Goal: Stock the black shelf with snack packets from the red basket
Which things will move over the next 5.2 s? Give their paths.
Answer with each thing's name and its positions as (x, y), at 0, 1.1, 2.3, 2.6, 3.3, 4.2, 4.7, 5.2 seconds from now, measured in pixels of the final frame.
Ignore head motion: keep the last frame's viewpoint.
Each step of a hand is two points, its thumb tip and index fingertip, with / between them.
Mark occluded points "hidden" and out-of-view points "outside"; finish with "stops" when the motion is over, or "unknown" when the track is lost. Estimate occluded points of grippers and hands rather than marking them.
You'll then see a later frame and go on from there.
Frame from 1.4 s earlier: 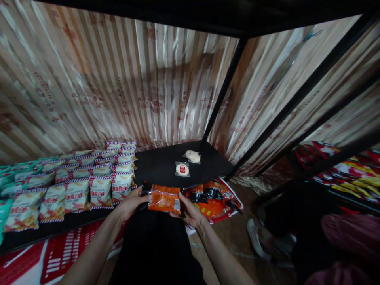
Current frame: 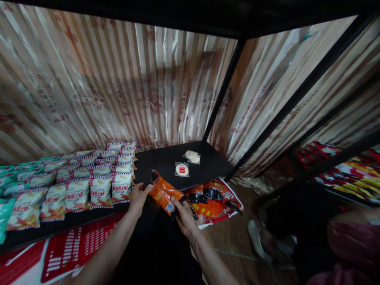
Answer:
orange snack packet: (165, 195) (157, 195) (155, 197) (154, 200) (157, 180) (153, 164) (151, 156) (148, 151)
left hand: (151, 185)/(145, 184) (145, 181)/(150, 181) (149, 181)/(148, 185) (149, 180)/(148, 184) (154, 181)/(152, 180) (152, 167)/(149, 166) (150, 164)/(149, 160) (148, 161)/(147, 158)
right hand: (172, 197)/(172, 195) (164, 209)/(162, 198) (164, 212)/(163, 199) (166, 215)/(161, 206) (161, 189)/(159, 187) (159, 171)/(159, 169) (155, 163)/(156, 162) (153, 157)/(153, 156)

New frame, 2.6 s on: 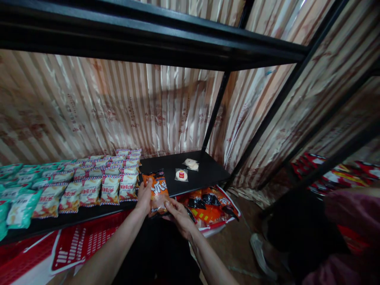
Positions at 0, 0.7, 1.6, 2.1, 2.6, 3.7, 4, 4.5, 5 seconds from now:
orange snack packet: (156, 193) (159, 179) (156, 168) (154, 161) (152, 157) (148, 156) stops
left hand: (152, 177)/(151, 182) (156, 181)/(154, 180) (155, 171)/(152, 170) (153, 168)/(152, 165) (152, 166)/(150, 164) (150, 164)/(150, 162) (150, 164)/(149, 162) (155, 166)/(154, 165) (173, 182)/(177, 180)
right hand: (166, 202)/(162, 199) (162, 185)/(160, 185) (160, 175)/(160, 173) (158, 167)/(158, 167) (155, 163)/(156, 162) (152, 162)/(152, 156) (153, 162)/(153, 156) (157, 166)/(156, 161) (178, 179)/(175, 174)

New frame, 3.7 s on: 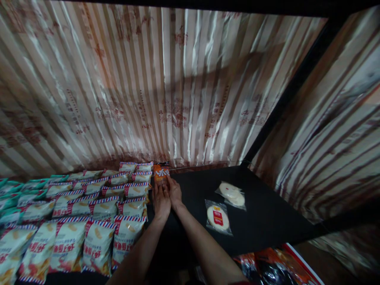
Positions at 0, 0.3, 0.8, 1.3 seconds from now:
left hand: (164, 191)/(164, 185) (164, 191)/(162, 185) (171, 199)/(170, 194) (208, 250)/(213, 241)
right hand: (167, 186)/(167, 175) (168, 186)/(169, 175) (174, 197)/(173, 186) (214, 239)/(207, 224)

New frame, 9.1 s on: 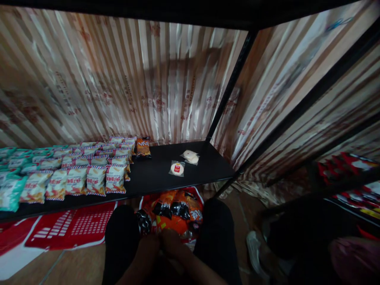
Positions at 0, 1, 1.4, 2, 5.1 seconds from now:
orange snack packet: hidden hidden (154, 227) (161, 220) (162, 199)
left hand: (155, 244)/(159, 243) (145, 219)/(153, 213) (143, 219)/(154, 213) (155, 219)/(163, 213) (151, 188)/(153, 188)

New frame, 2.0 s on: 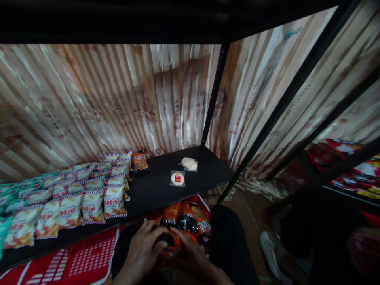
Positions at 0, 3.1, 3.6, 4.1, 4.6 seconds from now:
orange snack packet: (168, 241) (165, 216) (165, 223) (168, 212) (160, 213)
left hand: (161, 242)/(169, 233) (153, 205)/(155, 205) (154, 210)/(154, 207) (163, 212)/(162, 211) (156, 214)/(155, 213)

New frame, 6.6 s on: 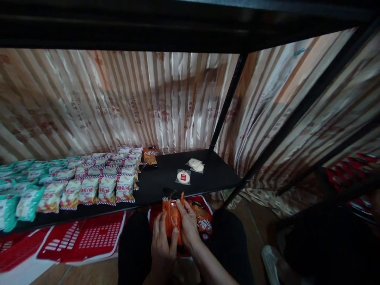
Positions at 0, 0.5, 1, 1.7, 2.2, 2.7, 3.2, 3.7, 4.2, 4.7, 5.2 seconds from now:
orange snack packet: (172, 216) (171, 216) (161, 205) (161, 187) (160, 174) (155, 166) (152, 162) stops
left hand: (172, 229)/(166, 214) (175, 229)/(166, 214) (170, 215)/(164, 207) (160, 190)/(160, 190) (156, 184)/(153, 182) (151, 174)/(148, 171) (149, 169)/(146, 165) (150, 169)/(146, 164) (149, 167)/(145, 163) (148, 165)/(143, 161) (150, 167)/(147, 159)
right hand: (178, 200)/(177, 199) (175, 206)/(178, 200) (170, 203)/(171, 198) (167, 197)/(165, 196) (162, 183)/(162, 182) (156, 174)/(157, 171) (154, 170)/(156, 168) (154, 170)/(156, 168) (158, 162)/(158, 159) stops

